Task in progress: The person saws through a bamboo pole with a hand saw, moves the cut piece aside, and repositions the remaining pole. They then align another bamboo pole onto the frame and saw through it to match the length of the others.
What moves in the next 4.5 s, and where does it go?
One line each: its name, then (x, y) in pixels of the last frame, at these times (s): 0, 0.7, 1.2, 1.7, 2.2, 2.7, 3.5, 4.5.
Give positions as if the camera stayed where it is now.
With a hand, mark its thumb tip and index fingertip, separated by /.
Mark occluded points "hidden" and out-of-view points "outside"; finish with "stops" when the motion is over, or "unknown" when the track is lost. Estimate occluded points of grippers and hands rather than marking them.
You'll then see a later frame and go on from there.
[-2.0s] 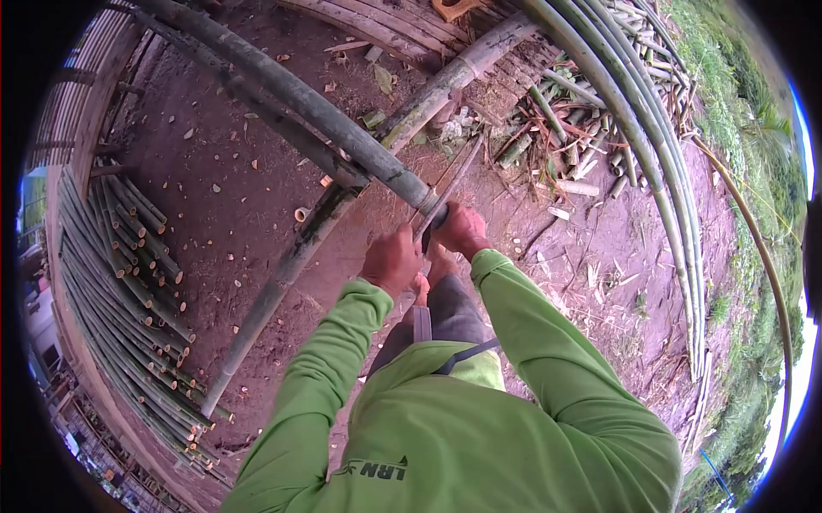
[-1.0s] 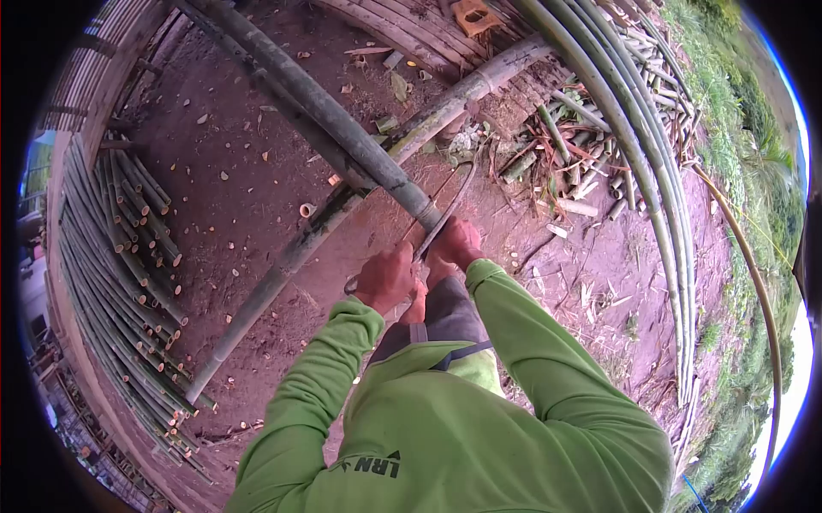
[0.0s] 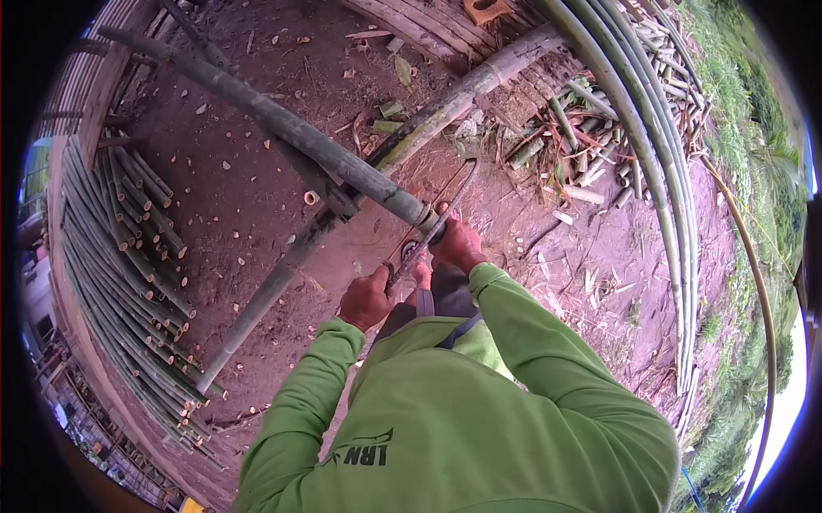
bow saw with orange blade: (432, 228) (391, 289) (412, 263) (429, 213) (355, 299) (261, 313) (273, 333) (286, 290)
grey-green bamboo pole: (283, 124) (284, 135) (304, 123) (294, 136) (227, 114) (218, 86) (166, 164) (166, 164)
green bamboo pole: hidden hidden hidden hidden (519, 254) (428, 114) (428, 114) (451, 113)
dark mottled bamboo pole: (293, 156) (293, 156) (293, 156) (293, 156) (293, 156) (293, 156) (203, 100) (252, 57)
left hand: (394, 286)/(387, 274) (362, 357)/(352, 349) (380, 320)/(371, 313) (411, 257)/(401, 250) (327, 386)/(325, 387) (288, 380)/(298, 377) (301, 400)/(311, 401) (298, 370)/(308, 371)
right hand: (433, 246)/(446, 230) (426, 251)/(444, 224) (435, 238)/(449, 226) (431, 247)/(443, 225) (470, 189)/(484, 167) (372, 237)/(389, 205) (329, 232)/(335, 196) (525, 274)/(556, 235)

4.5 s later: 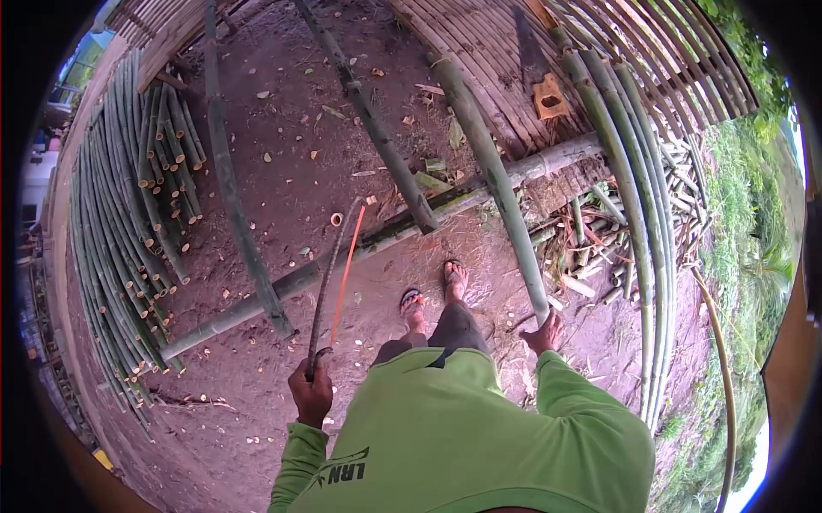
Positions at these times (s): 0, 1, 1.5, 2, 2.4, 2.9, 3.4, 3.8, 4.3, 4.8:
bow saw with orange blade: (334, 285) (357, 218) (325, 237) (309, 197) (298, 188) (279, 157) (331, 181) (359, 207) (407, 230) (424, 229)
green bamboo pole: (498, 186) (419, 152) (432, 72) (376, 38) (365, 49) (377, 64) (397, 92) (388, 101) (394, 112) (392, 103)
left hand: (320, 360)/(327, 364) (348, 301)/(352, 315) (335, 325)/(342, 338) (301, 281)/(299, 269) (282, 267)/(284, 269) (269, 233)/(274, 244) (311, 274)/(316, 275) (335, 302)/(333, 312) (350, 284)/(342, 288) (363, 271)/(357, 273)
right hand: (522, 335)/(555, 308) (506, 317)/(512, 306) (477, 166)/(490, 145) (377, 59)/(396, 45) (383, 87)/(388, 65) (493, 268)/(508, 241) (492, 274)/(507, 269) (457, 230)/(479, 234) (460, 216)/(467, 229) (465, 216)/(470, 237)

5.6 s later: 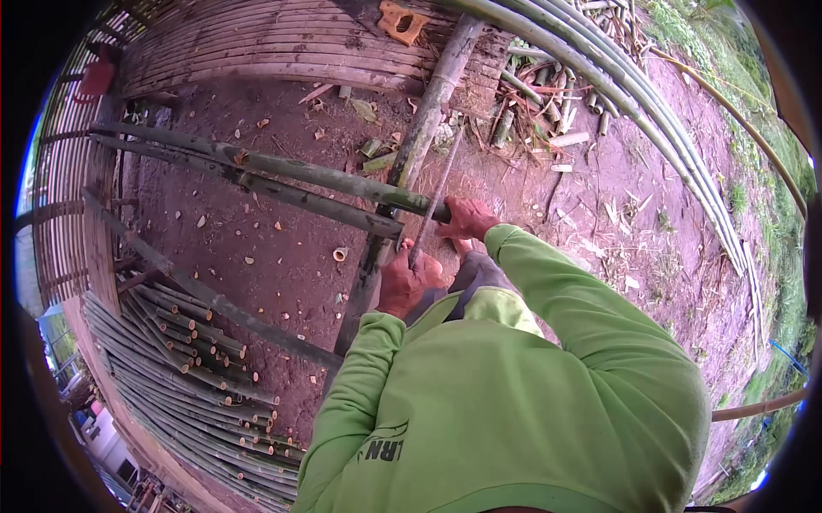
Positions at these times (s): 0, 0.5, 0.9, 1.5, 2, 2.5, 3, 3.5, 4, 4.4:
bow saw with orange blade: (435, 195) (440, 206) (434, 208) (427, 259) (423, 225) (432, 227) (434, 226) (433, 226) (426, 227) (414, 276)
green bamboo pole: (289, 169) (290, 167) (287, 173) (284, 176) (292, 168) (296, 161) (296, 158) (290, 180) (289, 179) (281, 184)
left hand: (418, 251)/(416, 253) (424, 265)/(419, 265) (423, 263)/(416, 262) (416, 324)/(407, 326) (407, 288)/(399, 296) (414, 295)/(408, 301) (419, 292)/(411, 297) (427, 283)/(415, 282) (405, 284)/(398, 285) (404, 341)/(394, 344)
right hand: (445, 226)/(452, 214) (450, 219)/(451, 213) (449, 224)/(449, 217) (451, 226)/(450, 218) (452, 223)/(451, 217) (449, 222)/(450, 214) (449, 220)/(449, 213) (425, 238)/(441, 224) (433, 248)/(438, 226) (431, 243)/(436, 226)

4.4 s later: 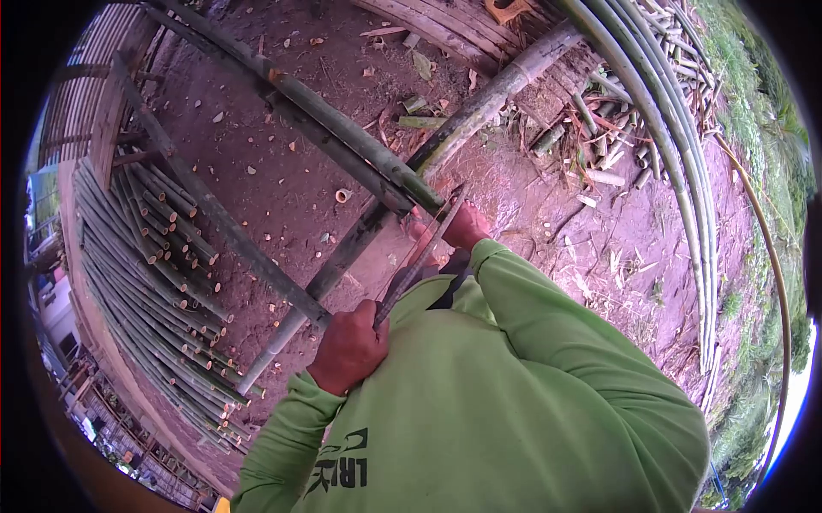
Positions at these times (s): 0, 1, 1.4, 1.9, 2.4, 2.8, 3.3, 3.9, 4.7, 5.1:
bow saw with orange blade: (421, 256) (416, 264) (459, 201) (422, 250) (419, 261) (446, 218) (452, 231) (407, 147) (485, 11) (485, 5)
green bamboo pole: (315, 108) (316, 111) (316, 110) (315, 108) (322, 103) (271, 71) stops
short bamboo offcut: hidden hidden hidden hidden hidden (505, 234) (741, 120) hidden hidden hidden
left hand: (387, 320)/(375, 319) (377, 332)/(368, 323) (420, 248)/(415, 233) (388, 305)/(377, 298) (385, 322)/(377, 315) (419, 254)/(409, 254) (390, 305)/(377, 306) (365, 251)/(375, 265) (351, 267)/(343, 265) (341, 310)/(326, 317)
right hand: (442, 224)/(453, 208) (441, 221)/(458, 213) (442, 224)/(453, 210) (433, 222)/(456, 204) (450, 213)/(460, 208) (503, 248)/(510, 237) (719, 103)/(723, 91) (476, 249)/(478, 228) (533, 67)/(542, 53) (513, 77)/(517, 55)

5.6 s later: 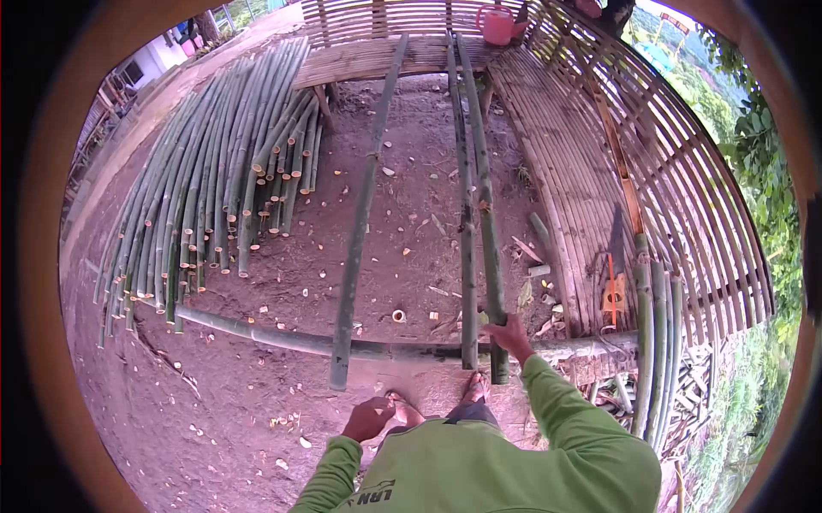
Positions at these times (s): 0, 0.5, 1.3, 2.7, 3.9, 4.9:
grey-green bamboo pole: (363, 205) (363, 205) hidden (362, 180) (308, 276) (184, 304)
green bamboo pole: (485, 212) (339, 208) (299, 238) hidden hidden hidden
left hand: (395, 410)/(387, 404) (308, 363)/(306, 352) (329, 509)/(316, 507) (122, 253)/(113, 255) outside (263, 458)/(255, 462)
right hand: (486, 327)/(496, 323) (318, 315)/(320, 319) (309, 277)/(313, 282) (321, 329)/(348, 307) (270, 302)/(272, 312) (180, 320)/(189, 323)

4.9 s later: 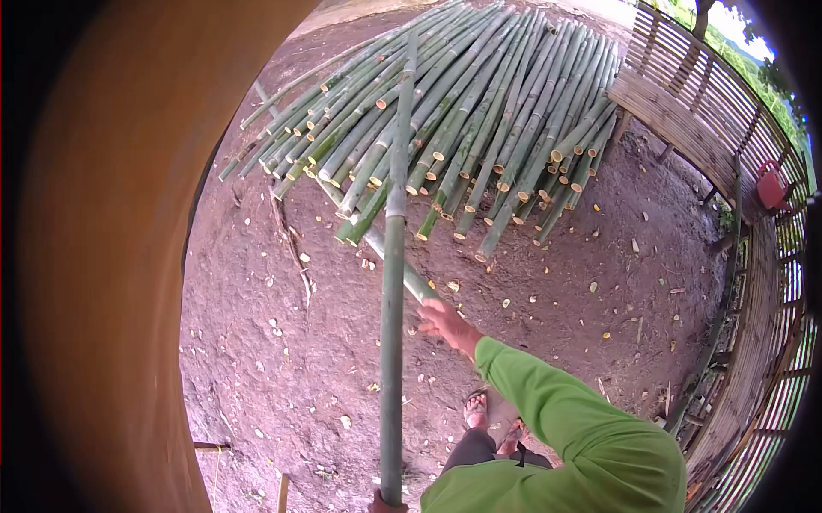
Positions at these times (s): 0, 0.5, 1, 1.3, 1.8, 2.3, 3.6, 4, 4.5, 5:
long thick green bamboo pole: hidden hidden outside outside outside outside outside outside outside (687, 500)
left hand: (407, 494)/(387, 487) (400, 139)/(369, 110) (496, 422)/(494, 401) (549, 480)/(553, 465) (639, 476)/(621, 469) (649, 477)/(644, 471) outside outside (720, 486)/(715, 479) outside
right hand: (421, 307)/(420, 306) (507, 385)/(512, 387) (570, 433)/(576, 429) outside/(585, 510) outside outside outside outside outside outside

